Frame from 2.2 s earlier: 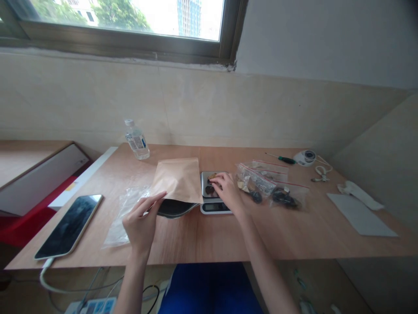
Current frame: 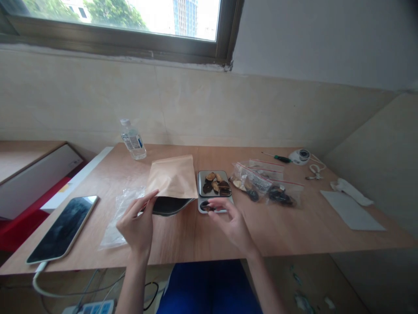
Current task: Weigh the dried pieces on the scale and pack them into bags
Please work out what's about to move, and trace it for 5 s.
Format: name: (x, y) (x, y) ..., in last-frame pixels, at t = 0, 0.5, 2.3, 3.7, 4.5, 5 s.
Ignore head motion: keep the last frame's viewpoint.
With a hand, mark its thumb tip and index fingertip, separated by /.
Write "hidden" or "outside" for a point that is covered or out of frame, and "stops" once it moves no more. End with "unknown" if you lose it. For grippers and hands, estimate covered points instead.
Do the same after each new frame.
dark oval dried piece: (208, 208) (213, 190) stops
left hand: (155, 197)/(155, 191) (157, 199)/(158, 193) (169, 209)/(170, 202) (160, 195)/(162, 190) stops
right hand: (210, 213)/(208, 202) (212, 193)/(207, 187) (173, 197)/(165, 190) (230, 175)/(226, 171) (208, 174)/(209, 174) (227, 180)/(227, 181)

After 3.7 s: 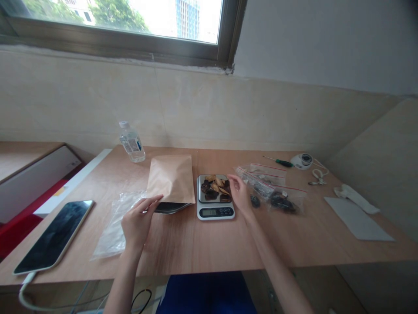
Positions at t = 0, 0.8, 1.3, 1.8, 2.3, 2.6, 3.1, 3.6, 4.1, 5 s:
clear zip bag with red seal: hidden hidden hidden hidden hidden hidden hidden (126, 221) (181, 212) (216, 219)
left hand: (157, 201)/(160, 196) (158, 203)/(161, 198) (158, 203)/(161, 197) (158, 204)/(161, 198) (157, 201)/(161, 197) (155, 194)/(159, 191) (148, 205)/(149, 195) (143, 219)/(140, 223) (178, 234)/(176, 235) (207, 234)/(206, 237)
right hand: (231, 180)/(227, 176) (208, 179)/(208, 179) (227, 186)/(228, 187) (207, 195)/(207, 193) (214, 201)/(209, 197) (243, 211)/(234, 208) (235, 223)/(226, 220) (246, 232)/(237, 229) (198, 237)/(193, 230) (213, 233)/(208, 235)

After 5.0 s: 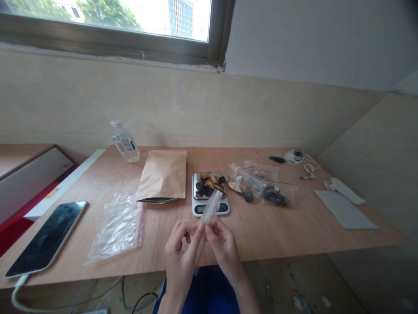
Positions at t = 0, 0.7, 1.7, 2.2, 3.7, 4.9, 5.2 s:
clear zip bag with red seal: (209, 214) (203, 225) (197, 204) (201, 209) (199, 211) (194, 210) (194, 212)
bunch of brown dried slices: (219, 188) (219, 188) (220, 187) (206, 191) hidden hidden hidden
left hand: (201, 228)/(200, 232) (182, 212)/(181, 222) (191, 197)/(191, 202) (192, 203)/(194, 207) (185, 201)/(187, 206) (182, 209)/(184, 208) (182, 211)/(184, 209)
right hand: (206, 227)/(201, 229) (228, 213)/(225, 226) (220, 181)/(218, 179) (209, 182)/(202, 186) (215, 176)/(209, 173) (213, 185)/(210, 186) (196, 196)/(194, 192)

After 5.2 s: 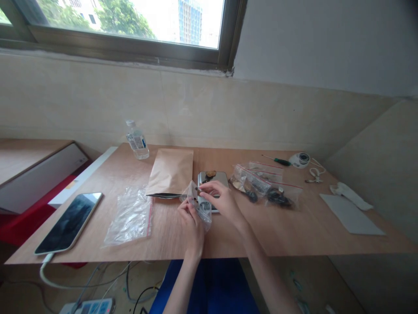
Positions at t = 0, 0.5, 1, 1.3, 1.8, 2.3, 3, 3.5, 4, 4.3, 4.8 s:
clear zip bag with red seal: (200, 207) (200, 206) (200, 206) (199, 207) (200, 206) (195, 204) (211, 211) (214, 212) (214, 213) stops
tan dried slices: hidden (198, 201) (196, 199) (197, 200) (197, 200) (193, 201) (211, 213) stops
brown-edged dried slice: (211, 174) (211, 174) (210, 174) (210, 174) (201, 190) hidden hidden hidden hidden hidden hidden
left hand: (189, 205)/(191, 203) (189, 206)/(189, 203) (189, 206)/(190, 205) (189, 207)/(190, 204) (188, 207)/(188, 204) (183, 210)/(185, 207) (194, 203)/(199, 201) (195, 202)/(199, 201) stops
right hand: (203, 191)/(201, 187) (206, 186)/(202, 183) (205, 176)/(200, 174) (211, 177)/(208, 172) (207, 187)/(204, 188) (202, 221)/(202, 204) (228, 206)/(225, 199) (238, 202)/(231, 199) (239, 203)/(233, 200) (239, 203)/(234, 202) (239, 203)/(234, 203)

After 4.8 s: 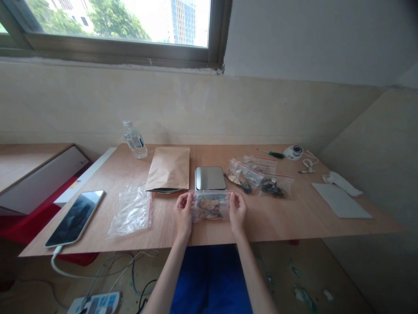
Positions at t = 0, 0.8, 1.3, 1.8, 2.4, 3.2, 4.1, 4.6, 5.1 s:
left hand: (191, 195)/(192, 195) (190, 195)/(192, 195) (196, 196)/(198, 196) (200, 197)/(201, 195) (199, 197)/(200, 195) (204, 200)/(204, 198) (207, 201)/(207, 201) (210, 202)/(210, 202) (201, 198)/(205, 198)
right hand: (233, 194)/(228, 195) (229, 194)/(227, 192) (230, 194)/(228, 193) (226, 195)/(224, 194) (225, 195)/(223, 196) (221, 197)/(219, 198) (218, 200)/(216, 202) (215, 201)/(214, 202) (225, 196)/(220, 197)

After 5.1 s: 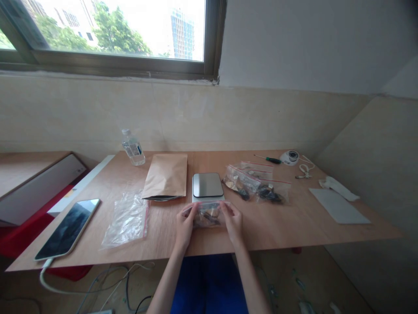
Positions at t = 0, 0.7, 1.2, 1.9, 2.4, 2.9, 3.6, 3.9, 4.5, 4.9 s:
brown kraft paper pouch: (167, 177) (167, 177) (167, 177) (169, 174) (172, 179) (174, 181) (175, 178) (176, 178) (172, 174) (170, 175)
clear zip bag with red seal: (210, 215) (223, 211) (249, 184) (241, 185) stops
left hand: (198, 205)/(202, 205) (182, 203)/(200, 205) (184, 206)/(193, 206) (158, 190)/(164, 185) (166, 192)/(169, 185) (170, 194)/(172, 187) (170, 190)/(172, 185) (172, 190)/(174, 185) (162, 185)/(163, 180) (158, 185)/(159, 181)
right hand: (222, 203)/(217, 204) (250, 197)/(240, 200) (244, 196)/(253, 186) (176, 208)/(170, 197) unknown

